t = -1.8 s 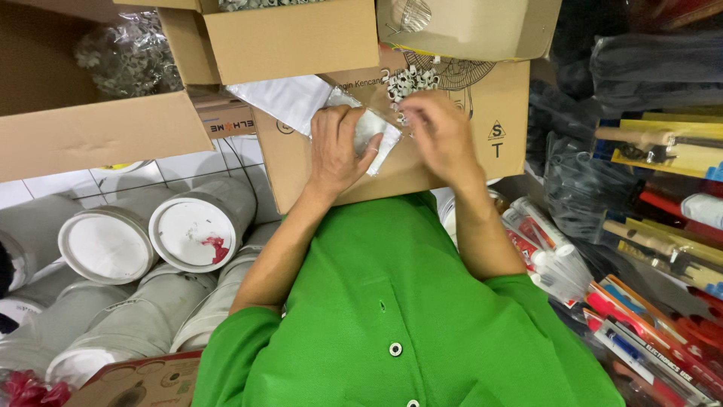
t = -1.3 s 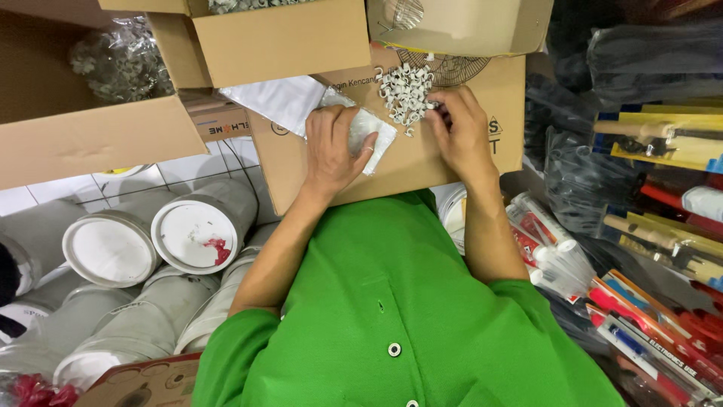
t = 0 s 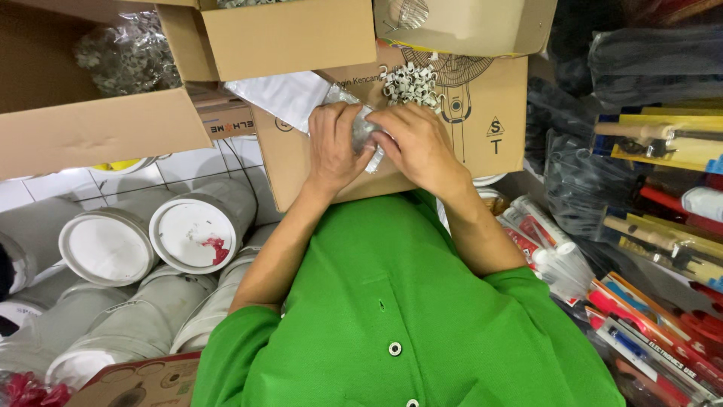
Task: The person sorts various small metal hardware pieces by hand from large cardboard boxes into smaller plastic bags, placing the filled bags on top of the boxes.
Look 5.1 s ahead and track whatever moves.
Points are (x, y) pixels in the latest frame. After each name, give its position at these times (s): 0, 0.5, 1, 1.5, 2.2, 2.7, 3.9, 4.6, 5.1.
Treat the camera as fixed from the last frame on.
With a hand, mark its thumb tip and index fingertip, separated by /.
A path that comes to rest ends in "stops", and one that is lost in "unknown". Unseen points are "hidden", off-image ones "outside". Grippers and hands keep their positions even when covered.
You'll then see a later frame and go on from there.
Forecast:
right hand: (374, 136)/(370, 118) (450, 111)/(445, 91) (440, 111)/(444, 98) (439, 110)/(441, 101) (398, 127)/(399, 119) (384, 124)/(382, 112) (441, 101)/(447, 86) (376, 133)/(382, 124) (448, 81)/(445, 68)

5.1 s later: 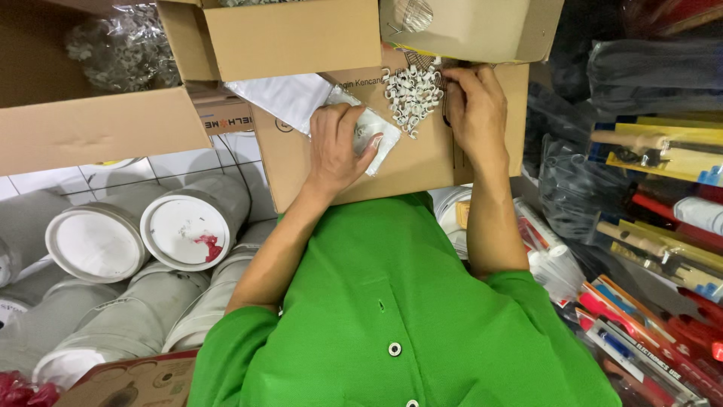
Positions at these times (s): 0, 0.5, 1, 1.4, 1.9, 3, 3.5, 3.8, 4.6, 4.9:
small clear plastic bag: (368, 129) (370, 129) (369, 130) (369, 128) (368, 138) (370, 121) (370, 120) (373, 117) (379, 123) (379, 105)
left hand: (376, 137)/(361, 107) (377, 138)/(361, 107) (376, 142)/(362, 108) (377, 139)/(359, 107) (387, 164)/(361, 118) (352, 121)/(354, 122) (349, 117)/(350, 116) (340, 117)/(332, 104) (358, 124)/(365, 112) (361, 121)/(366, 94)
right hand: (452, 85)/(449, 71) (442, 81)/(447, 75) (387, 130)/(389, 122) (399, 119)/(397, 104) (387, 126)/(391, 113) (403, 149)/(403, 106) (398, 120)/(410, 109) (408, 115)/(405, 113) (403, 127)/(397, 108) (404, 116)/(398, 94)

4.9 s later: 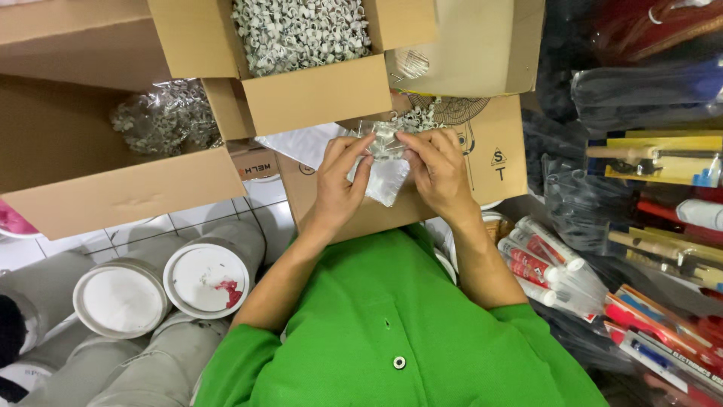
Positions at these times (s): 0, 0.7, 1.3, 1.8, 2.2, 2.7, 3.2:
small clear plastic bag: (384, 144) (374, 147) (365, 152) (388, 163) (413, 198) (369, 202) (199, 167)
left hand: (370, 158)/(372, 135) (358, 158)/(366, 144) (348, 154)/(350, 147) (371, 183)/(375, 164) (396, 198)/(397, 193) (365, 207)/(356, 185) (154, 162)/(174, 163)
right hand: (407, 151)/(400, 133) (396, 157)/(403, 136) (392, 159)/(385, 153) (410, 174)/(404, 154) (435, 199)/(438, 195) (379, 200)/(383, 174) (219, 171)/(217, 140)

